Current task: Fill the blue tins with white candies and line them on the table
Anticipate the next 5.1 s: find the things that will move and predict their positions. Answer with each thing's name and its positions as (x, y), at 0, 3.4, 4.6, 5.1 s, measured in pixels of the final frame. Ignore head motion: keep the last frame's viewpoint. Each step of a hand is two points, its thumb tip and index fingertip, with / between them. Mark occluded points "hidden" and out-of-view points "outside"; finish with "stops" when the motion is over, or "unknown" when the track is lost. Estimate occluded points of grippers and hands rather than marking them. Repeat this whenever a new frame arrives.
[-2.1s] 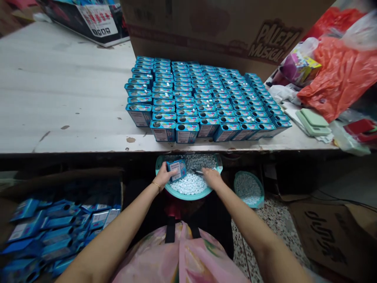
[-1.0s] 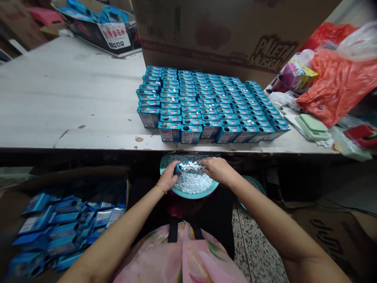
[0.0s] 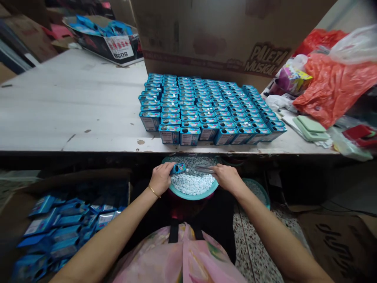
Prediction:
blue candy tin: (178, 169) hidden (160, 186) (172, 167)
narrow metal scoop: (204, 169) hidden (189, 179) (196, 166)

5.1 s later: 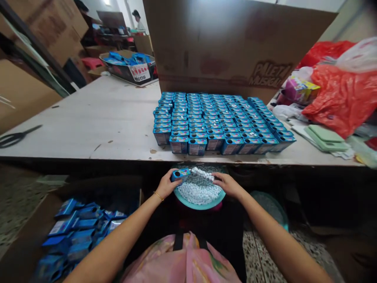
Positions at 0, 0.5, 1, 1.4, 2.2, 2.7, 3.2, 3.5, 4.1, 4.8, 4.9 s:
left hand: (181, 180)/(180, 171) (189, 181)/(190, 172) (188, 180)/(188, 171) (184, 178)/(182, 171) (181, 181)/(179, 172) (184, 179)/(183, 171) (190, 183)/(191, 173) (185, 177)/(182, 171) (178, 178)/(175, 171) (187, 182)/(189, 172) (188, 181)/(189, 172)
right hand: (214, 181)/(209, 175) (207, 176)/(207, 174) (208, 175)/(207, 173) (216, 182)/(214, 182) (213, 181)/(209, 176) (214, 178)/(210, 173) (206, 177)/(206, 178) (217, 182)/(215, 179) (208, 185)/(206, 180) (205, 176)/(202, 171) (204, 175)/(202, 172)

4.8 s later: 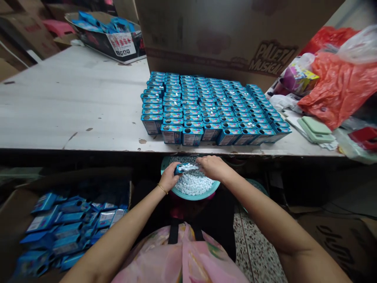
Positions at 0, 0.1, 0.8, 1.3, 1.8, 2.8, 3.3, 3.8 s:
narrow metal scoop: (191, 167) (191, 166) (196, 174) (199, 167) (194, 168) (206, 166) (203, 179) (197, 172)
left hand: (181, 174)/(183, 164) (181, 174)/(183, 164) (185, 169)/(182, 165) (175, 174)/(172, 165) (182, 176)/(183, 166) (181, 176)/(177, 167) (180, 176)/(180, 167) (173, 173)/(172, 164)
right hand: (200, 169)/(197, 164) (199, 168)/(197, 165) (195, 177)/(195, 173) (208, 173)/(205, 168) (201, 171)/(200, 169) (217, 173)/(214, 166) (210, 182)/(207, 177) (209, 178)/(205, 174)

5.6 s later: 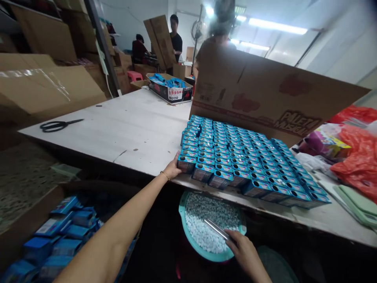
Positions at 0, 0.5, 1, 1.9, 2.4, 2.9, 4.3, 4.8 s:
blue candy tin: hidden hidden (109, 247) (139, 239) (159, 244) (176, 227) (204, 207) (204, 209)
narrow metal scoop: (217, 230) (221, 233) (220, 237) (220, 233) (226, 231) (210, 217) (233, 219) (215, 219)
left hand: (186, 172)/(179, 150) (94, 235)/(89, 234) (120, 247)/(118, 244) (127, 250)/(134, 225) (153, 263)/(161, 226) (176, 235)/(175, 219) (203, 214)/(200, 201) (205, 215)/(201, 203)
right hand: (229, 240)/(225, 230) (227, 246)/(227, 237) (227, 251)/(228, 242) (228, 243)/(227, 235) (237, 241)/(233, 232) (212, 223)/(210, 218) (243, 228)/(240, 221) (215, 223)/(211, 216)

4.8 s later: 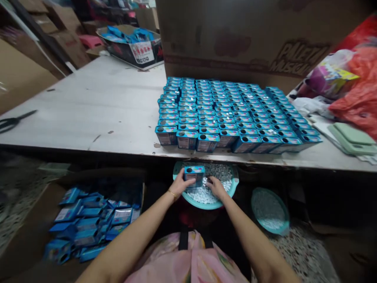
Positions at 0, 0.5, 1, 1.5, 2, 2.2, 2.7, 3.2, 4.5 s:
blue candy tin: (194, 175) (190, 177) (193, 177) (196, 174) (184, 173) (187, 173) (190, 175) (193, 172) (190, 176)
narrow metal scoop: (208, 181) (209, 176) (207, 176) (211, 179) (209, 177) (215, 176) (205, 174) (221, 177) (206, 176)
left hand: (195, 180)/(191, 171) (194, 182)/(193, 172) (195, 182)/(195, 171) (198, 177)/(194, 170) (185, 179)/(182, 170) (189, 180)/(185, 170) (192, 179)/(192, 169) (193, 178)/(190, 168) (193, 181)/(193, 171)
right hand: (208, 184)/(205, 179) (223, 185)/(218, 177) (218, 178)/(215, 177) (216, 184)/(213, 182) (217, 185)/(214, 179) (225, 184)/(221, 178) (217, 177)/(212, 168) (232, 182)/(230, 178) (218, 181)/(213, 174)

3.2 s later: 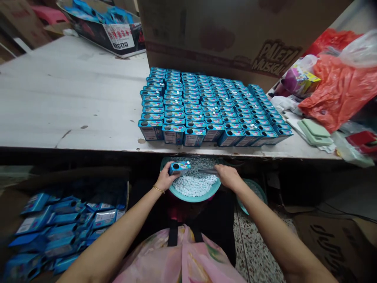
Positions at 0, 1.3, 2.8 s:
blue candy tin: (180, 167) (177, 171) (149, 138)
narrow metal scoop: (207, 171) (192, 171) (205, 183)
left hand: (180, 174)/(176, 164) (179, 176)/(179, 166) (151, 143)/(133, 127)
right hand: (217, 174)/(215, 171) (204, 174)/(199, 168) (216, 188)/(212, 182)

